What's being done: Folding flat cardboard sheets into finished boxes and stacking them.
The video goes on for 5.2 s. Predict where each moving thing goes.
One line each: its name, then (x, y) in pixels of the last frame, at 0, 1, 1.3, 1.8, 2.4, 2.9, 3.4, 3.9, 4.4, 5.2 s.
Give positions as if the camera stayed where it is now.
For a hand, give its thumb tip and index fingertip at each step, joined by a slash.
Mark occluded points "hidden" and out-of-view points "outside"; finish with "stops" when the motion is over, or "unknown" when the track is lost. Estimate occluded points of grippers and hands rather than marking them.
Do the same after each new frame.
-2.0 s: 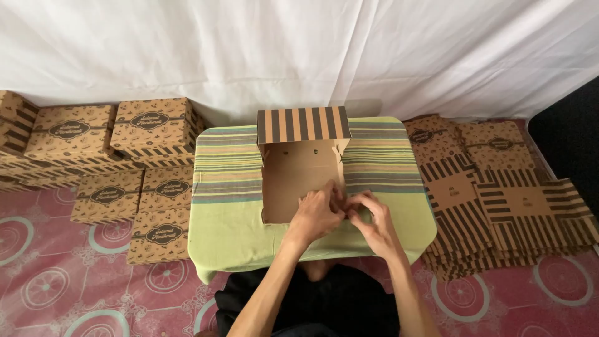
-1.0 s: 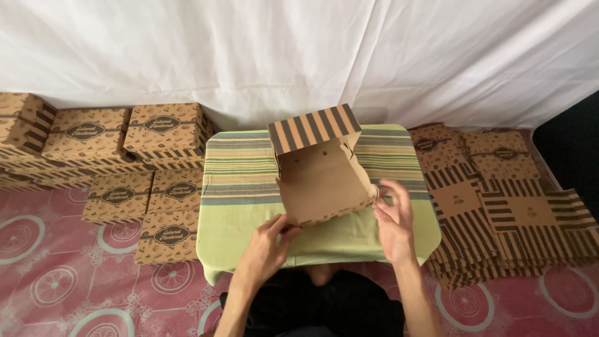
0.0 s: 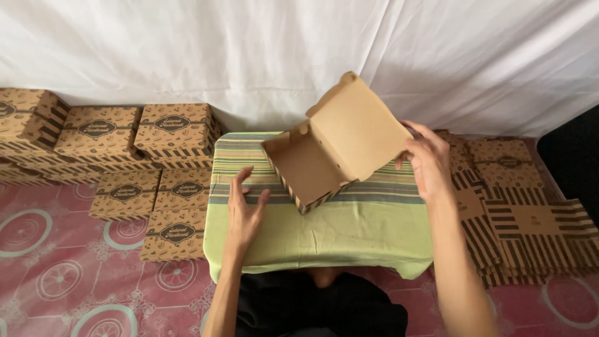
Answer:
printed cardboard box: (333, 145) (320, 180) (320, 180) (316, 180) (316, 179) (317, 177) (321, 179) (325, 175) (303, 174) (80, 231)
left hand: (270, 189)/(253, 165) (288, 206)/(274, 179) (282, 207)/(271, 181) (279, 207)/(279, 181) (275, 210)/(281, 183) (261, 191)/(272, 173) (328, 177)/(298, 146) (280, 185)/(276, 169) (324, 213)/(286, 187) (86, 249)/(38, 253)
right hand: (405, 142)/(401, 122) (369, 176)/(355, 157) (367, 205)/(355, 176) (349, 211)/(346, 184) (349, 207)/(349, 188) (340, 181)/(348, 147) (344, 187)/(344, 150) (354, 181)/(353, 154) (367, 185)/(365, 151) (347, 186)/(343, 172)

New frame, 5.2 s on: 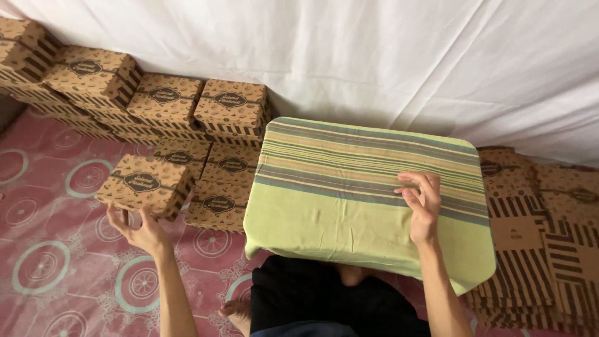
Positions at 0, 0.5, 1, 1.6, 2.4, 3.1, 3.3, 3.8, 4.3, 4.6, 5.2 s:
printed cardboard box: (147, 186) (158, 199) (161, 198) (163, 196) (169, 200) stops
flat die-cut cardboard sheet: (515, 232) (515, 232) (515, 232) (515, 232) (515, 232) (515, 232) (515, 232) (515, 232) (515, 232) (515, 232) (523, 243)
left hand: (148, 203)/(112, 199) (163, 219)/(137, 214) (169, 218)/(142, 216) (206, 191)/(190, 181) (226, 169)/(216, 161) (311, 167)/(301, 146) stops
right hand: (403, 190)/(400, 175) (398, 190)/(395, 178) (396, 190)/(395, 180) (397, 189)/(395, 182) (398, 188)/(396, 181) (417, 188)/(412, 172) (443, 177)/(436, 155) (458, 175)/(456, 160) (490, 266)/(515, 252) (490, 262)/(505, 250) (482, 274)/(502, 264)

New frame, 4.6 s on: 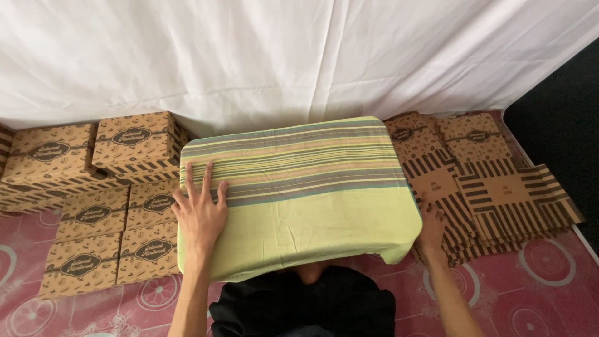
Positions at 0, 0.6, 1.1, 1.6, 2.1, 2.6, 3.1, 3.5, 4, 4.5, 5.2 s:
flat die-cut cardboard sheet: (435, 185) (435, 187) (437, 177) (449, 164) (455, 164) (386, 179) (384, 190) (377, 206) (312, 198) (282, 193) (281, 184)
left hand: (225, 181)/(211, 165) (225, 182)/(211, 166) (223, 185)/(208, 164) (222, 186)/(206, 165) (221, 184)/(206, 169) (222, 186)/(205, 165) (251, 198)/(248, 188) (299, 227)/(305, 207) (245, 229)/(244, 205) (242, 263)/(238, 245) (228, 247)/(216, 230)
right hand: (415, 213)/(423, 198) (412, 225)/(425, 211) (458, 205)/(455, 185) (491, 176)/(503, 157) (565, 166)/(549, 155) (456, 227)/(476, 233) (424, 272)/(443, 278) (393, 296)/(409, 292) (344, 295)/(348, 289) (351, 253)/(351, 246) (358, 233)/(364, 219)

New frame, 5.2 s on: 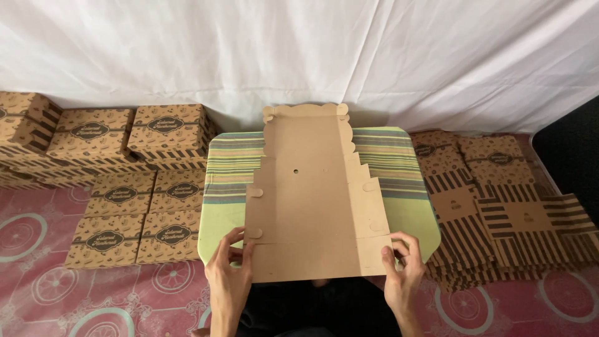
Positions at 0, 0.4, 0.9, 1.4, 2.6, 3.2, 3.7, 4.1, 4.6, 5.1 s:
left hand: (253, 247)/(244, 229) (258, 240)/(251, 222) (296, 227)/(281, 204) (316, 226)/(314, 211) (325, 228)/(325, 199) (325, 228)/(324, 200) (321, 223)/(307, 188) (318, 205)/(303, 177) (320, 230)/(305, 200) (302, 224)/(297, 206)
right hand: (384, 250)/(391, 236) (381, 245)/(388, 232) (370, 254)/(373, 223) (346, 267)/(332, 217) (334, 209)/(337, 179) (337, 254)/(341, 218) (325, 209)/(327, 180) (326, 208)/(325, 182) (324, 210)/(327, 181) (322, 210)/(330, 182)

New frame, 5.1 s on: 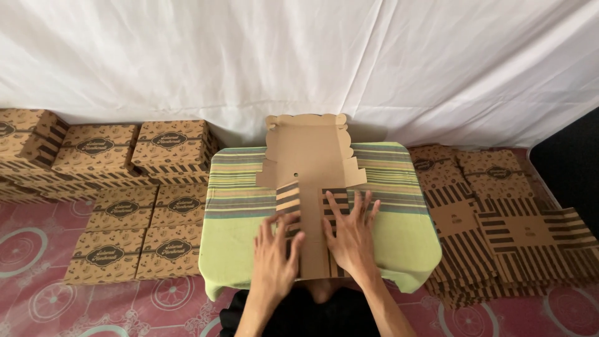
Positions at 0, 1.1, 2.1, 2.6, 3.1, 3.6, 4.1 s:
flat die-cut cardboard sheet: (312, 194) (314, 214) (313, 212) stops
left hand: (303, 233)/(297, 216) (294, 211)/(294, 208) (300, 215)/(297, 197) (331, 196)/(323, 175) stops
right hand: (322, 219)/(330, 191) (341, 214)/(341, 191) (328, 217)/(334, 202) (327, 210)/(332, 198) (330, 201)/(331, 179) (327, 161)/(327, 145) (292, 151)/(286, 134)

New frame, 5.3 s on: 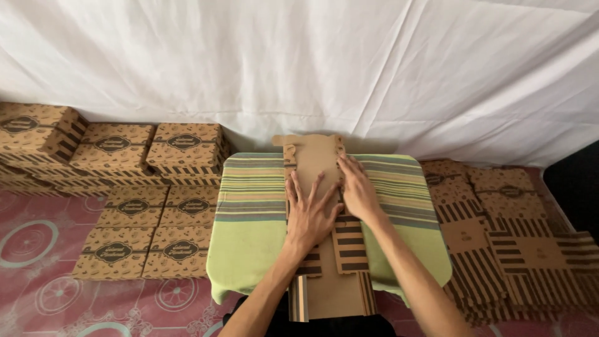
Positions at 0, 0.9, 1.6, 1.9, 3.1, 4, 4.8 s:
left hand: (344, 207)/(339, 183) (323, 173)/(304, 147) (319, 172)/(297, 150) (320, 170)/(300, 149) (298, 324)/(293, 309) (293, 265)/(296, 259) (287, 270)/(271, 255)
right hand: (349, 178)/(338, 157) (333, 184)/(337, 163) (332, 181)/(335, 155) (333, 176)/(335, 153) (370, 320)/(369, 293) (356, 271)/(350, 262) (298, 279)/(288, 259)

